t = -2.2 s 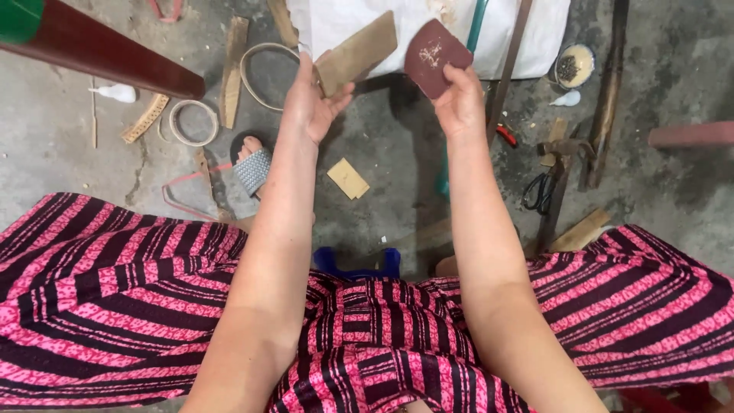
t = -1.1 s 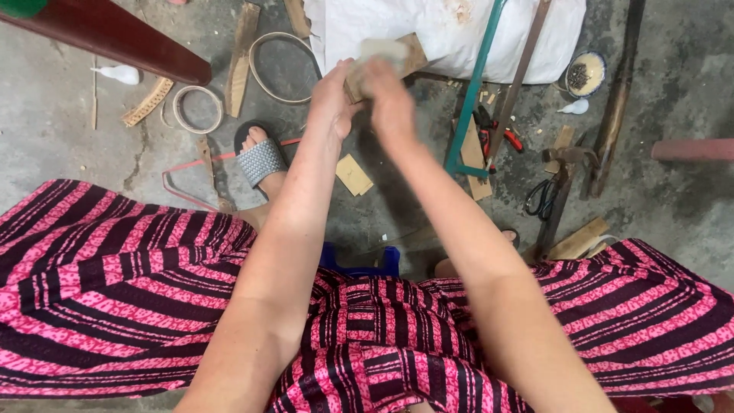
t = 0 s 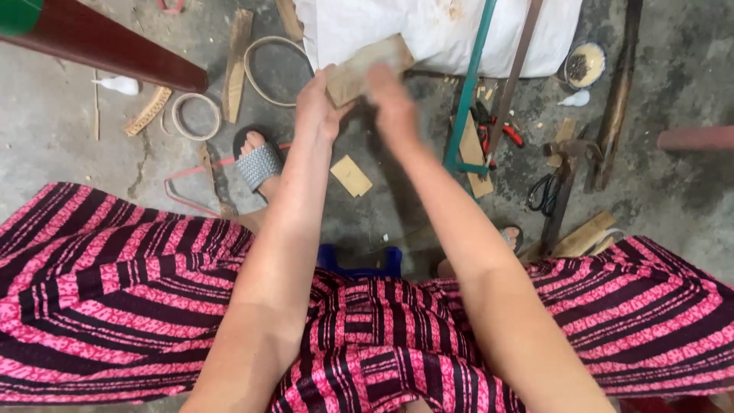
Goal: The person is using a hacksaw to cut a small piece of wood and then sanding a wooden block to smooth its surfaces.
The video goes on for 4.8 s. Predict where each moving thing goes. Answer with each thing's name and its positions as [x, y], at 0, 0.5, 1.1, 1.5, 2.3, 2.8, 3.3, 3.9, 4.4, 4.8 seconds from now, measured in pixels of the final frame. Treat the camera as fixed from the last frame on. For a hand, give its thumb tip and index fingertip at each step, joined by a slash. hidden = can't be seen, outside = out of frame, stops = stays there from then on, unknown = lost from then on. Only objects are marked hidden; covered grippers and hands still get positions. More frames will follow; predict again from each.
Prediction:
flat rectangular wooden block: [368, 69] [359, 63] [356, 75] [353, 71] [351, 68] [360, 67] [365, 63] [366, 68] [370, 62] [362, 63]
dark red sandpaper with pale backing: [381, 62] [400, 39] [389, 43] [378, 47] [377, 52] [419, 56] [414, 50] [403, 57] [389, 65] [374, 79]
left hand: [320, 74]/[333, 68] [315, 70]/[327, 58] [313, 73]/[325, 67] [314, 69]/[324, 67] [309, 72]/[320, 68] [316, 68]/[327, 60] [337, 73]/[338, 56] [326, 67]/[339, 57] [323, 68]/[336, 61] [315, 70]/[330, 63]
right hand: [383, 102]/[370, 77] [394, 71]/[383, 45] [382, 74]/[372, 53] [368, 87]/[362, 64] [378, 90]/[368, 70] [425, 66]/[423, 42] [415, 57]/[418, 41] [390, 79]/[373, 49] [367, 87]/[355, 64] [360, 99]/[351, 77]

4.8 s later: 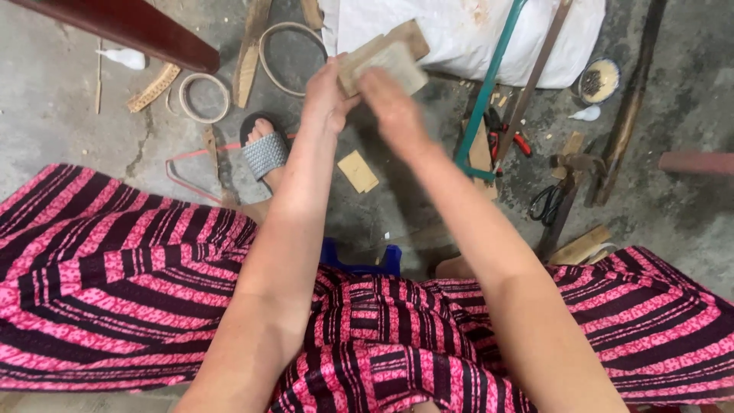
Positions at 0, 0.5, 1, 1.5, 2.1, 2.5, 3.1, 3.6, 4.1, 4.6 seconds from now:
flat rectangular wooden block: [381, 54] [380, 59] [384, 43] [386, 46] [385, 56] [379, 51] [387, 52] [384, 50] [387, 42] [383, 37]
dark red sandpaper with pale backing: [393, 71] [427, 63] [399, 59] [405, 63] [387, 48] [387, 42] [378, 65] [435, 34] [426, 65] [412, 15]
left hand: [332, 57]/[347, 51] [334, 62]/[350, 58] [334, 60]/[350, 55] [333, 59]/[350, 59] [345, 67]/[349, 55] [338, 66]/[344, 55] [344, 67]/[352, 64] [349, 53]/[343, 49] [363, 34]/[350, 28] outside/[347, 9]
right hand: [377, 91]/[370, 68] [395, 82]/[391, 58] [384, 91]/[372, 69] [383, 98]/[371, 75] [384, 79]/[368, 52] [384, 64]/[380, 39] [367, 75]/[363, 56] [412, 46]/[407, 29] [437, 54]/[438, 44] [391, 37]/[383, 16]

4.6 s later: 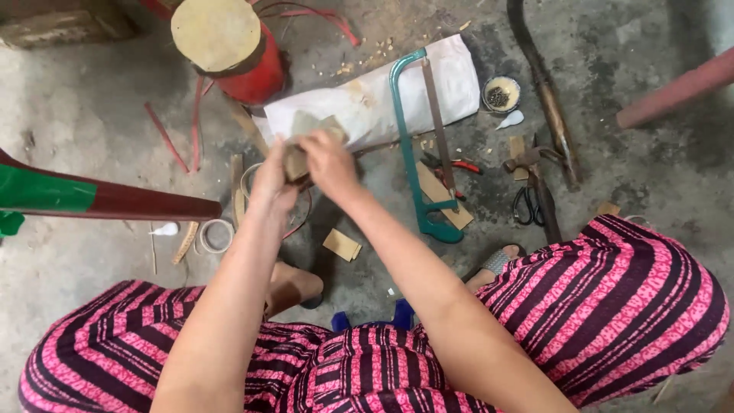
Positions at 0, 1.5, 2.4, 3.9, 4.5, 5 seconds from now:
flat rectangular wooden block: [311, 149] [299, 143] [319, 133] [354, 157] [313, 156] [309, 141]
dark red sandpaper with pale backing: [314, 131] [307, 143] [320, 155] [400, 110] [331, 143] [306, 164]
left hand: [278, 133]/[283, 143] [254, 148]/[277, 146] [269, 145]/[291, 136] [295, 147]/[325, 144] [247, 144]/[282, 150] [256, 144]/[284, 140]
right hand: [307, 149]/[294, 141] [302, 154]/[285, 151] [315, 169]/[302, 155] [407, 122]/[409, 111] [313, 167]/[299, 153] [312, 175]/[294, 163]

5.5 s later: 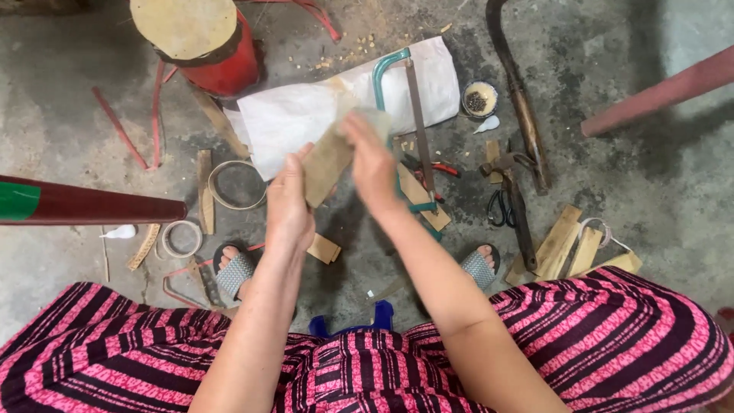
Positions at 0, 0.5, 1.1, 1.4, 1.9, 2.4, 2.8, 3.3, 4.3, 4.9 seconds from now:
flat rectangular wooden block: [329, 161] [305, 152] [307, 147] [299, 125] [327, 147] [351, 157] [336, 160] [315, 143] [340, 147] [344, 150]
dark red sandpaper with pale backing: [365, 127] [333, 130] [332, 122] [301, 153] [344, 120] [383, 103] [368, 110] [326, 141] [386, 125] [372, 117]
left hand: [284, 151]/[302, 146] [257, 146]/[278, 143] [260, 142]/[279, 139] [247, 131]/[266, 133] [281, 140]/[301, 139] [309, 155]/[323, 147] [289, 158]/[305, 149] [269, 149]/[286, 137] [283, 148]/[299, 137] [335, 185]/[338, 147]
right hand: [351, 143]/[336, 127] [323, 150]/[305, 137] [328, 142]/[312, 127] [302, 165]/[284, 151] [338, 144]/[319, 126] [371, 134]/[356, 112] [355, 136]/[339, 120] [327, 160]/[308, 145] [387, 116]/[387, 112] [378, 137]/[369, 122]

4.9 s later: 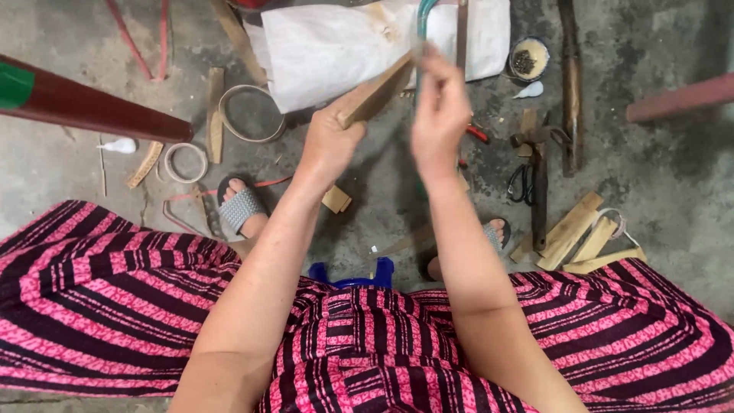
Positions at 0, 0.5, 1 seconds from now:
flat rectangular wooden block: [376, 92] [358, 92] [400, 102]
dark red sandpaper with pale backing: [420, 57] [361, 92] [437, 50]
left hand: [359, 131]/[370, 87] [357, 127]/[366, 116] [384, 132]/[398, 97]
right hand: [422, 83]/[415, 63] [382, 110]/[351, 91] [440, 77]/[425, 59]

